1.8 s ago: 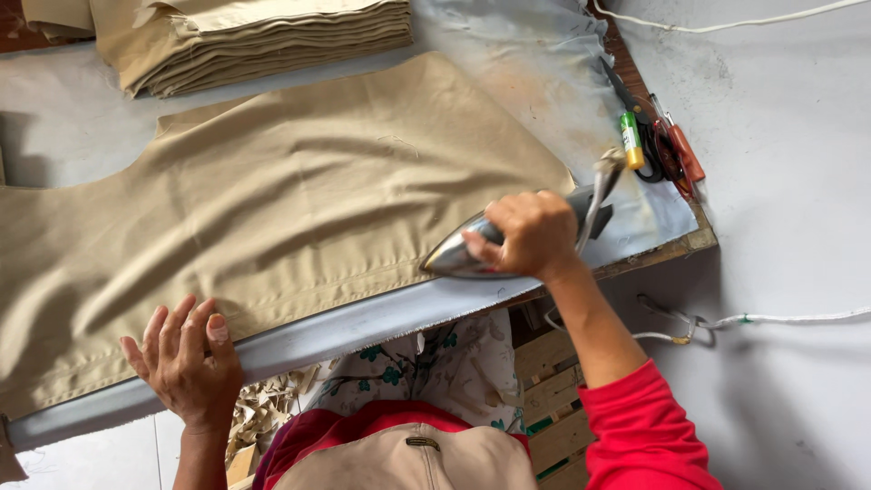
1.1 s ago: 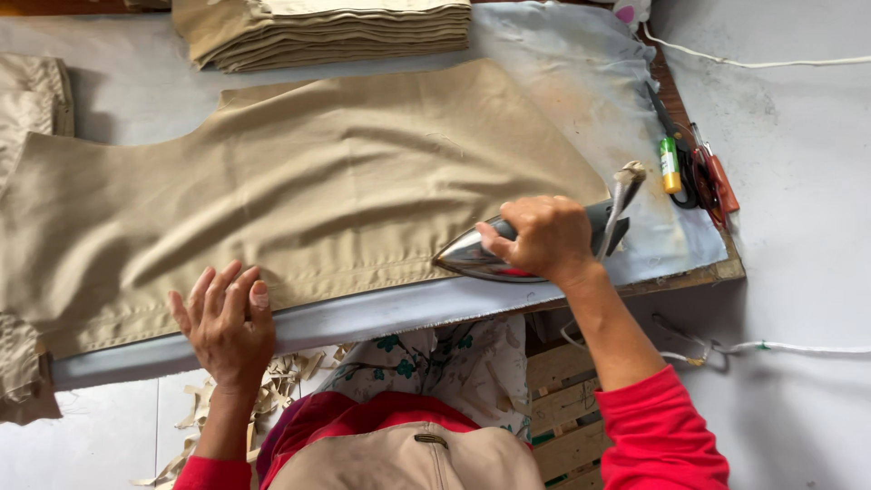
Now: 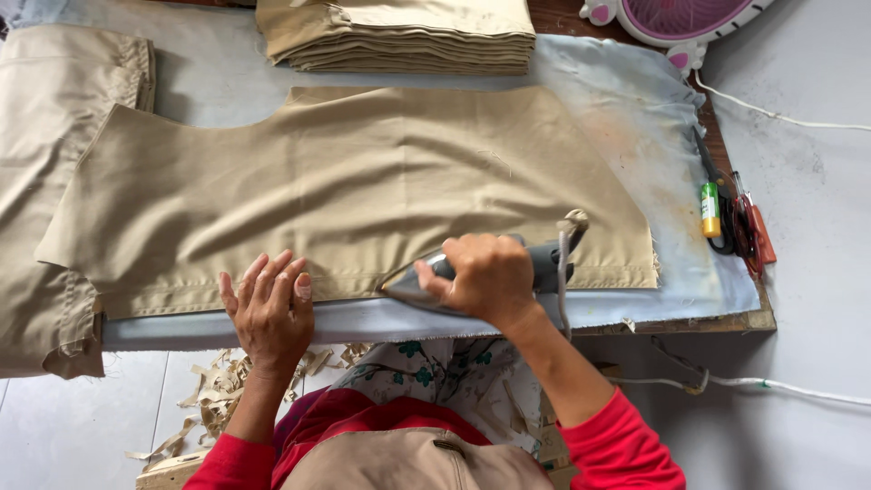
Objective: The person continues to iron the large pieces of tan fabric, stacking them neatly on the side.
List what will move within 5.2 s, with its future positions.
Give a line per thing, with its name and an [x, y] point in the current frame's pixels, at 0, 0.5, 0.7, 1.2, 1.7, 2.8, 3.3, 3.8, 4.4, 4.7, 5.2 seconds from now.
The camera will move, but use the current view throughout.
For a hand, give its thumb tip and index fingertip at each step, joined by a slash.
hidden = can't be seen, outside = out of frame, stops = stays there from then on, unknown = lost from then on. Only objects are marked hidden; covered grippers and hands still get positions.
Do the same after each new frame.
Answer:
gray electric iron: [470, 276] [470, 290] [538, 265] [587, 279] [587, 284] [617, 247] [602, 297] [438, 288] [365, 278] [326, 274] [257, 281]
left hand: [306, 282]/[303, 269] [300, 286]/[303, 272] [301, 285]/[302, 273] [295, 285]/[301, 277] [295, 285]/[302, 278] [294, 282]/[302, 273] [300, 282]/[305, 274] [295, 276]/[294, 265] [200, 264]/[193, 246] [213, 242]/[210, 216] [166, 214]/[172, 188]
right hand: [425, 274]/[459, 268] [425, 287]/[457, 279] [496, 256]/[526, 253] [550, 266]/[582, 277] [550, 273]/[585, 284] [590, 214]/[614, 232] [570, 279]/[599, 292] [393, 281]/[429, 275] [316, 257]/[349, 251] [270, 258]/[310, 249] [186, 286]/[247, 255]

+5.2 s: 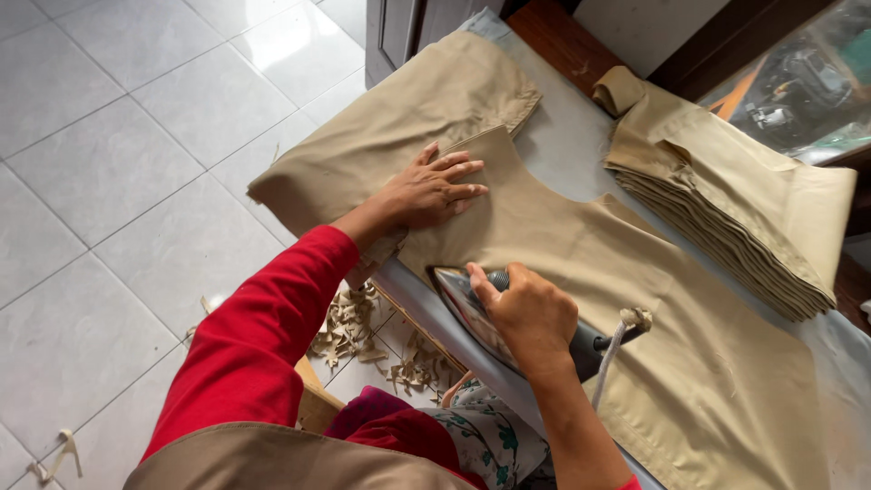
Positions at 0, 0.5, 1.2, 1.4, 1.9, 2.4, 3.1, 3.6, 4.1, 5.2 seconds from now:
gray electric iron: [513, 321] [486, 307] [515, 314] [523, 318] [636, 398] [753, 482] outside outside outside outside
left hand: [470, 214]/[484, 199] [470, 213]/[484, 199] [471, 210]/[485, 197] [469, 209]/[485, 197] [467, 209]/[482, 197] [531, 322]/[542, 317] [550, 441]/[570, 396] [575, 460]/[588, 403] [486, 366]/[483, 357] [437, 323]/[432, 317]
right hand: [469, 286]/[513, 293] [447, 277]/[490, 288] [466, 285]/[506, 311] [469, 285]/[507, 310] [570, 358]/[600, 379] [650, 414]/[676, 432] outside outside outside outside

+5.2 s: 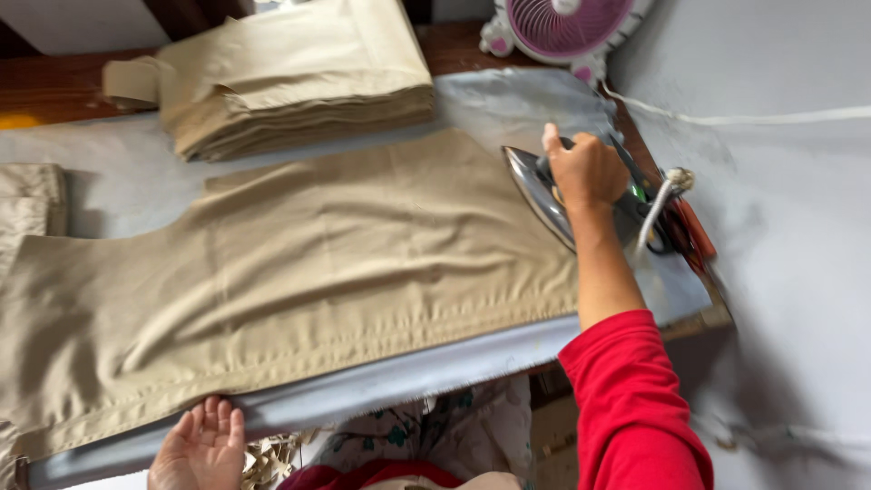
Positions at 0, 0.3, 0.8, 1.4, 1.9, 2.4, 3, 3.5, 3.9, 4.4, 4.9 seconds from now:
gray electric iron: [577, 201] [554, 167] [511, 202] stops
large tan fabric piece: [299, 279] [292, 287] [312, 335] [239, 368] [351, 303] [72, 25] [241, 255] [249, 265] [309, 265] [313, 259] [303, 261]
left hand: [192, 425]/[202, 415] [216, 408]/[234, 396] [264, 468]/[271, 454] outside/[55, 468] outside unknown
right hand: [553, 136]/[573, 163] [513, 104]/[539, 89] [300, 217]/[303, 197] [235, 315]/[274, 300] [578, 160]/[537, 135] outside [449, 332]/[437, 328] [362, 366]/[366, 310] [473, 333]/[456, 288] [461, 327]/[426, 298] [446, 341]/[401, 309]

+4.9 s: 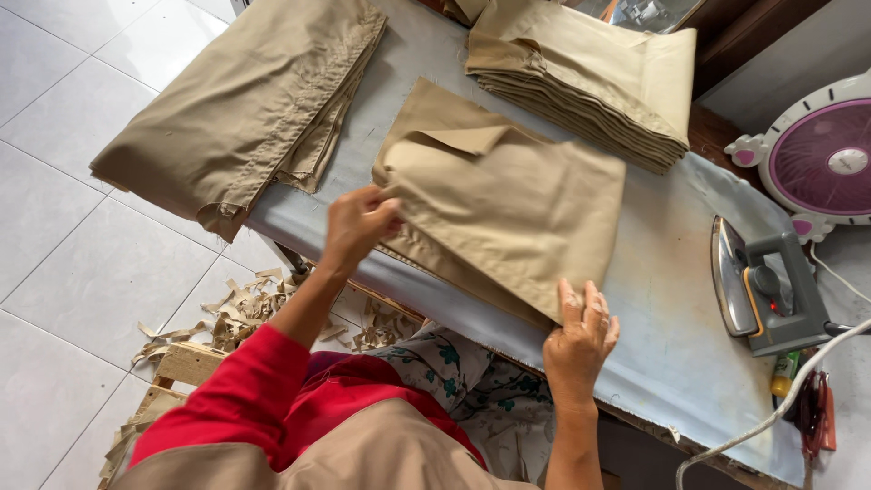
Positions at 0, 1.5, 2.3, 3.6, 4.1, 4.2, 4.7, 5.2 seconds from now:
gray electric iron: [765, 286] [765, 286] [765, 286] [765, 286] [765, 286] [765, 286] [765, 286] [721, 280]
large tan fabric piece: [501, 204] [607, 317] [803, 336] [519, 234] [522, 236] [522, 231] [513, 229] [513, 229]
left hand: [399, 213]/[404, 210] [468, 212]/[509, 196] [666, 274]/[696, 257] [447, 301]/[445, 287] [419, 272]/[443, 268] [408, 280]/[439, 276] [386, 308]/[397, 277] [397, 293]/[405, 267]
right hand: [577, 342]/[565, 293] outside outside [592, 349]/[590, 333] [597, 386]/[578, 351] [604, 387]/[585, 353] [748, 315]/[756, 294] [735, 281]/[751, 284]

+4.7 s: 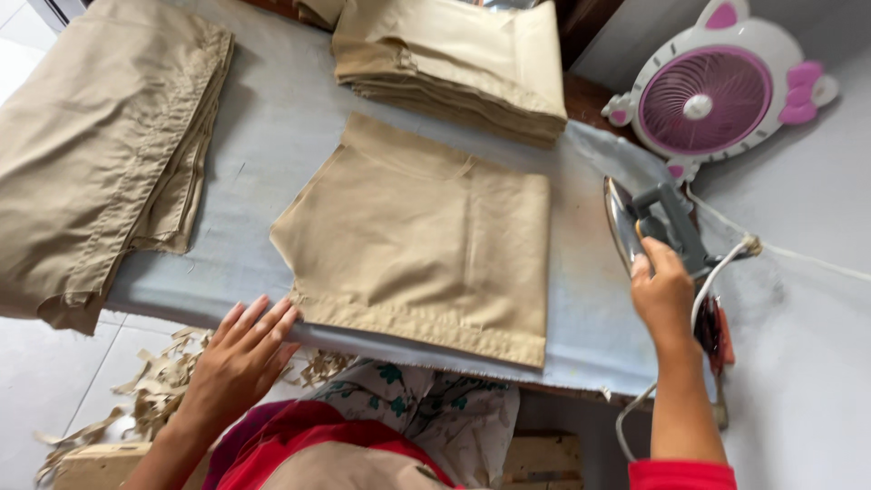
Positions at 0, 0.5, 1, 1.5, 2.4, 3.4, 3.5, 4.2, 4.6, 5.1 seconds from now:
gray electric iron: [653, 234] [623, 252] [448, 338] [369, 317] [463, 352] [605, 275] stops
large tan fabric piece: [422, 245] [422, 245] [422, 245] [422, 245] [422, 245] [421, 247] [421, 243] [477, 287] outside [460, 40]
left hand: [295, 357]/[299, 322] [303, 339]/[303, 310] [286, 241]/[298, 230] [282, 234]/[289, 231] [265, 271]/[262, 267] [316, 311]/[299, 310] [313, 302]/[300, 277] [268, 247]/[297, 187] outside [393, 71]/[385, 46]
right hand: [642, 271]/[645, 251] [629, 239]/[642, 238] [444, 336]/[470, 317] [360, 324]/[396, 292] [453, 350]/[480, 335] [546, 343]/[560, 361] [533, 358]/[550, 382] [734, 267]/[732, 264] outside [565, 126]/[561, 114]

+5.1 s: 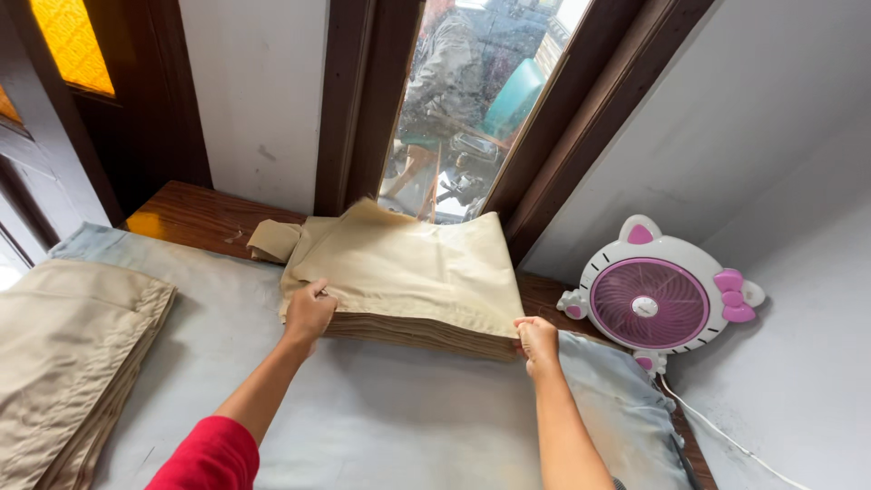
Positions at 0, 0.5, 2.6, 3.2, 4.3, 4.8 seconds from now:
large tan fabric piece: [406, 269] [389, 275] [389, 275] [389, 275] [389, 275] hidden
left hand: [341, 306]/[333, 280] outside/[277, 478] [145, 422]/[98, 370] [138, 433]/[86, 381] [135, 438]/[88, 382] [97, 402]/[88, 377]
right hand: [520, 333]/[514, 320] outside unknown

